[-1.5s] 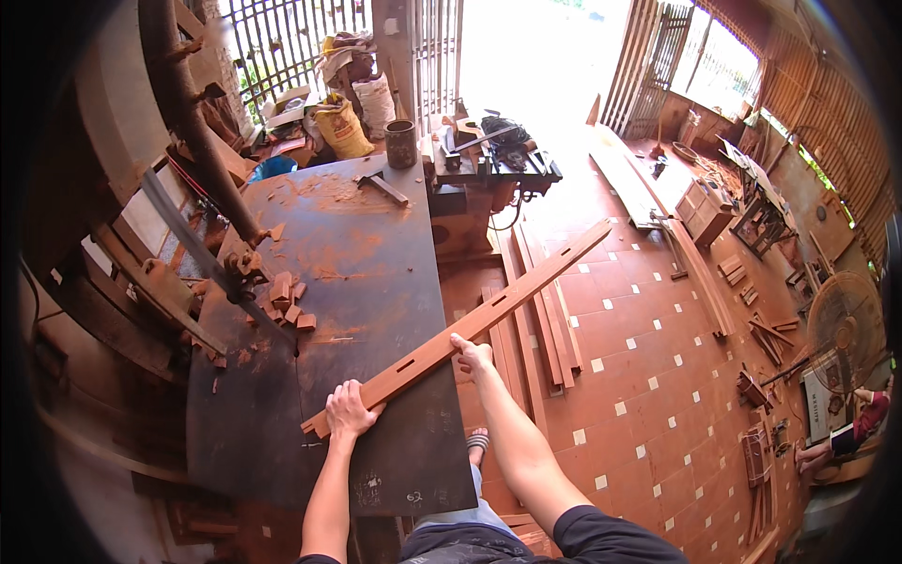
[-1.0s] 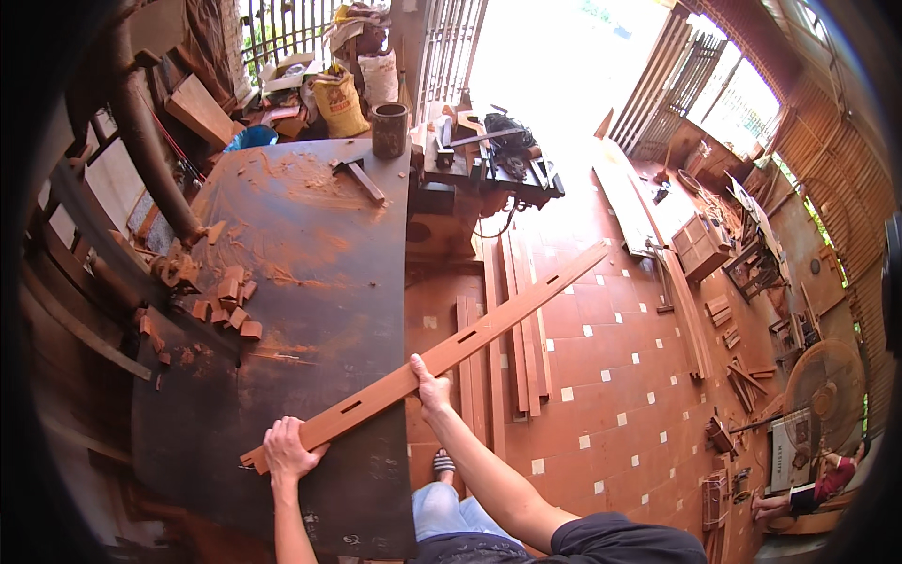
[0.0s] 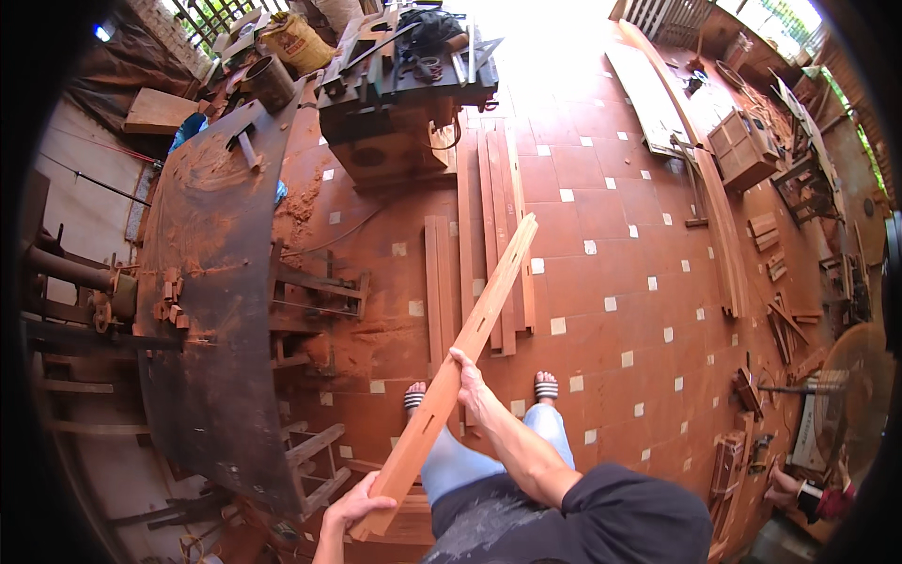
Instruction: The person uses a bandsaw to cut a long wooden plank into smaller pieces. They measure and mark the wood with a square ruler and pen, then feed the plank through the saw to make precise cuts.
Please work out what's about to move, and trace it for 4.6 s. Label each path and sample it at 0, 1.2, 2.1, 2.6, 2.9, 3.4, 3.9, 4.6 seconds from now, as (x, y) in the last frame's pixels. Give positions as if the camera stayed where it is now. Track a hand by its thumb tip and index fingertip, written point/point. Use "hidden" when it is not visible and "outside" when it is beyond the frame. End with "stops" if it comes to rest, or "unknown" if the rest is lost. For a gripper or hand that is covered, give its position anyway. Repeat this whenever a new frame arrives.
long slotted wooden plank: (454, 372) (538, 262) (532, 242) (532, 242) (532, 242) hidden hidden hidden
left hand: (399, 501)/(391, 475) (547, 350)/(529, 345) (469, 426)/(464, 428) (512, 328)/(506, 326) (583, 380)/(575, 373) (645, 434)/(638, 431) (713, 521)/(710, 516) (704, 519)/(703, 512)
right hand: (452, 344)/(447, 352) (553, 349)/(555, 343) (598, 439)/(594, 445) (588, 494)/(576, 499) (579, 547)/(572, 546) outside outside outside

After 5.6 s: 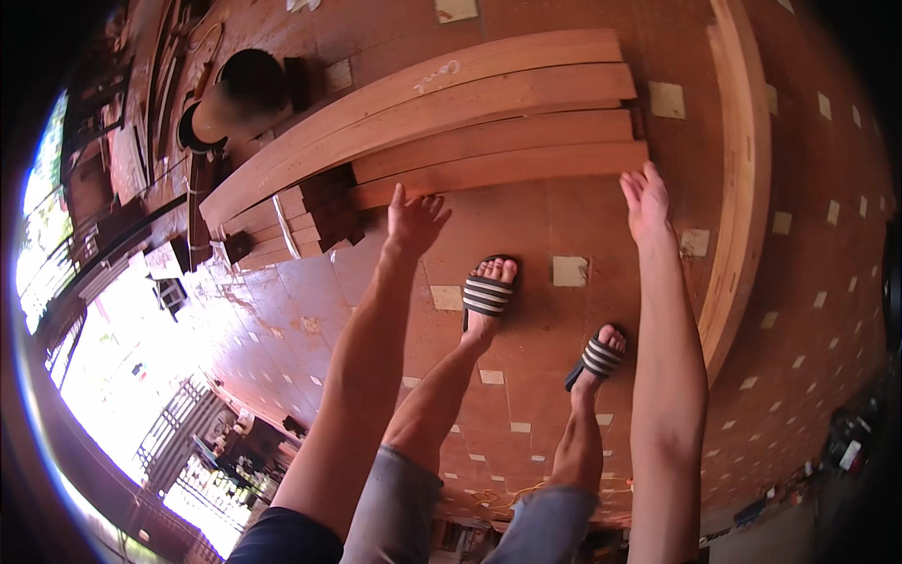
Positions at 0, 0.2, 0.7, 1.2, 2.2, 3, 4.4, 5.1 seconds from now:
long slotted wooden plank: (754, 176) (754, 176) (754, 176) (669, 285) (691, 329) outside (315, 543) (286, 513)
long wooden plank: (736, 180) (736, 180) (736, 180) (594, 200) (583, 262) (592, 350) (343, 501) (308, 486)
short wooden plank: (500, 168) (520, 169) (520, 169) (520, 169) (520, 169) hidden hidden hidden
left hand: (400, 182)/(429, 190) (413, 210)/(418, 220) (495, 278)/(485, 271) (564, 319)/(545, 307) (733, 199)/(722, 203) unknown
right hand: (647, 161)/(642, 164) (623, 222)/(625, 233) (635, 427)/(625, 431) (670, 401)/(650, 402) (632, 499)/(617, 491) outside (188, 478)/(191, 465) (233, 476)/(240, 475)

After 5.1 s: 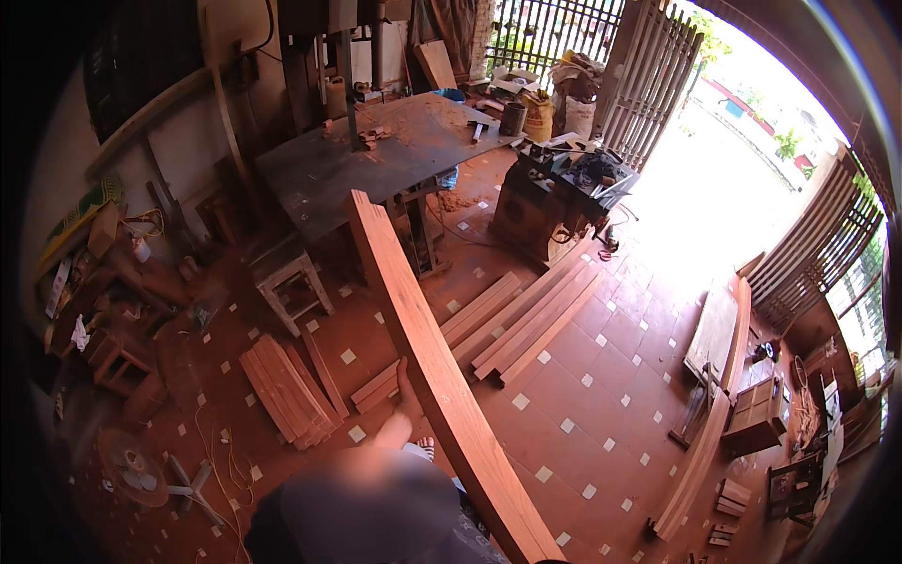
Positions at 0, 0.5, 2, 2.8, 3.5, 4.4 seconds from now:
long slotted wooden plank: (443, 388) (466, 244) (431, 135) (409, 170) (353, 155) (378, 258)
long wooden plank: (428, 392) (465, 287) (431, 150) (413, 157) stops
left hand: (403, 356)/(434, 353) (441, 228)/(454, 241) (422, 286)/(421, 296) (389, 282)/(386, 295) (258, 259)/(258, 245) (263, 177)/(276, 166)
right hand: (570, 516)/(556, 514) (543, 403)/(531, 402) (454, 200)/(471, 196) (435, 221)/(445, 227) (400, 180)/(403, 189) (369, 216)/(365, 230)

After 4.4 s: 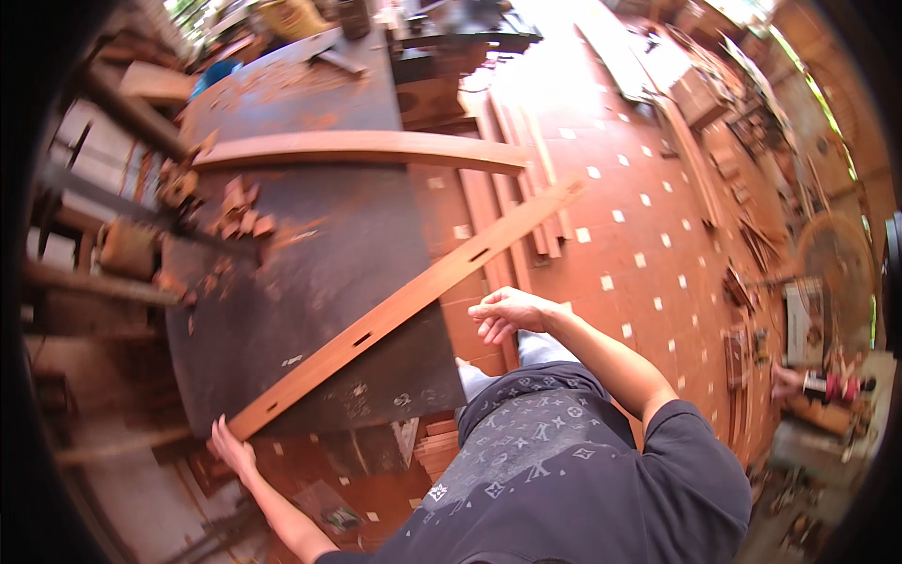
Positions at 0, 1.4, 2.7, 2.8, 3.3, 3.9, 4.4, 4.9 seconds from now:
long slotted wooden plank: (409, 300) (444, 290) stops
metal triangle square: hidden (520, 20) (520, 20) (520, 20) (514, 30) (533, 17) (532, 6) (554, 6)
long steel ruler: hidden (512, 8) (512, 8) (512, 8) (505, 12) (511, 26) (502, 9) (518, 21)
blue pen: hidden hidden (569, 34) (558, 30) (521, 16) (535, 4) outside hidden
left hand: (235, 442)/(220, 417) (549, 89)/(548, 93) (564, 38)/(563, 43) (561, 33)/(559, 39) (510, 41)/(502, 42) (513, 36)/(509, 46) (516, 34)/(508, 37) (528, 35)/(522, 32)
right hand: (472, 307)/(478, 321) (670, 203)/(670, 207) (574, 42)/(567, 38) (560, 41)/(558, 39) (516, 23)/(522, 27) (535, 10)/(538, 15) (535, 1)/(536, 6) (561, 2)/(563, 7)

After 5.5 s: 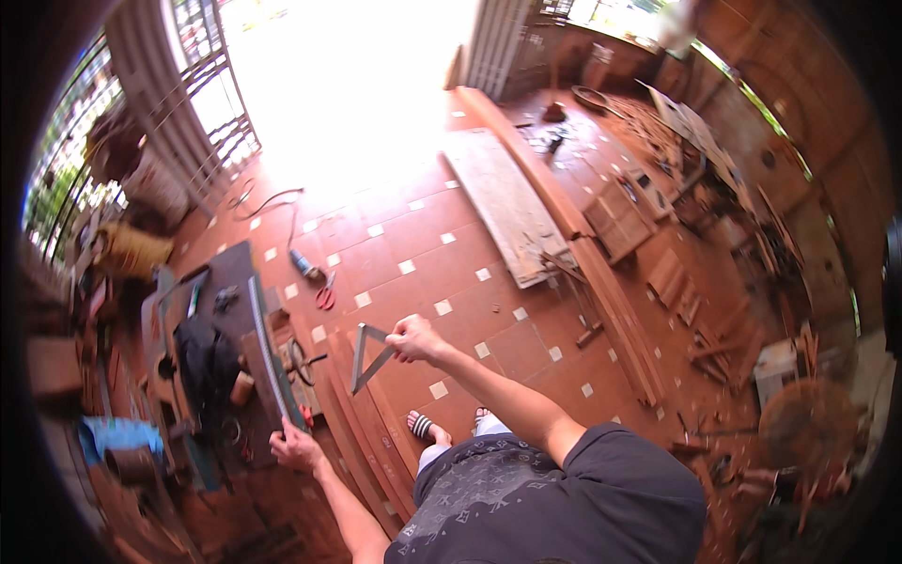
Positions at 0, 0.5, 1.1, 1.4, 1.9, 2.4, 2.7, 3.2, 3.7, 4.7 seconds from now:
metal triangle square: (369, 354) (432, 379) (590, 448) (628, 455) (659, 441) (660, 505) (658, 557) outside outside outside
blue pen: hidden hidden (624, 456) (641, 508) (648, 515) outside outside outside outside outside
left hand: (288, 425)/(281, 419) (395, 370)/(396, 368) (574, 430)/(567, 432) (624, 442)/(618, 441) (657, 431)/(653, 429) (667, 499)/(665, 488) (668, 554)/(666, 546) outside outside outside
right hand: (388, 337)/(393, 345) (475, 375)/(480, 383) (618, 456)/(611, 459) (644, 499)/(640, 495) (661, 523)/(648, 518) (640, 558)/(637, 561) outside outside outside outside

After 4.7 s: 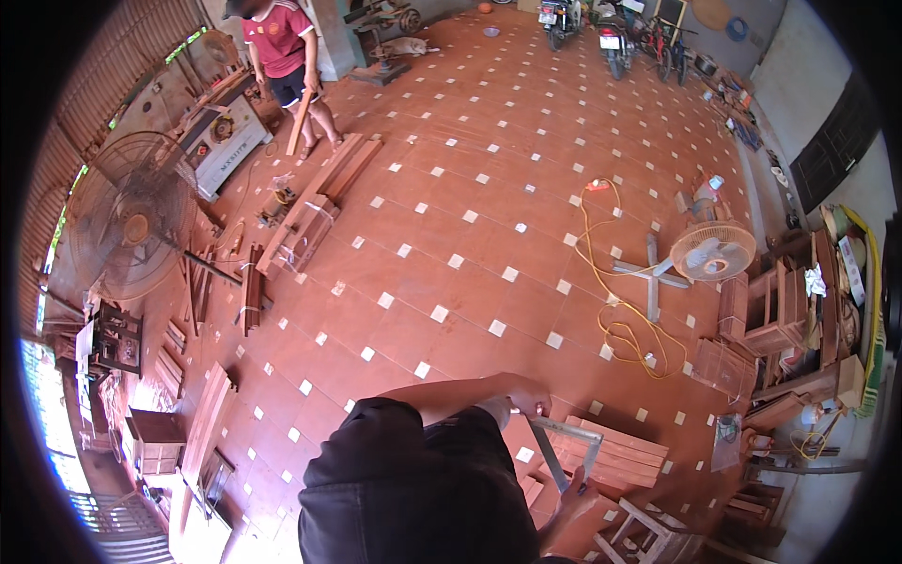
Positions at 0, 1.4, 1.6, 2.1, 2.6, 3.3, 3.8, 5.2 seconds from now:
metal triangle square: (567, 451) (606, 511) (617, 529) outside outside outside outside outside
blue pen: (582, 488) (569, 533) (582, 550) outside outside outside outside hidden
left hand: (531, 420)/(541, 419) (668, 401)/(665, 403) (656, 427)/(652, 428) (673, 491)/(670, 489) outside outside outside outside
right hand: (581, 465)/(575, 481) (589, 529)/(570, 528) (601, 545)/(583, 544) outside outside outside outside outside

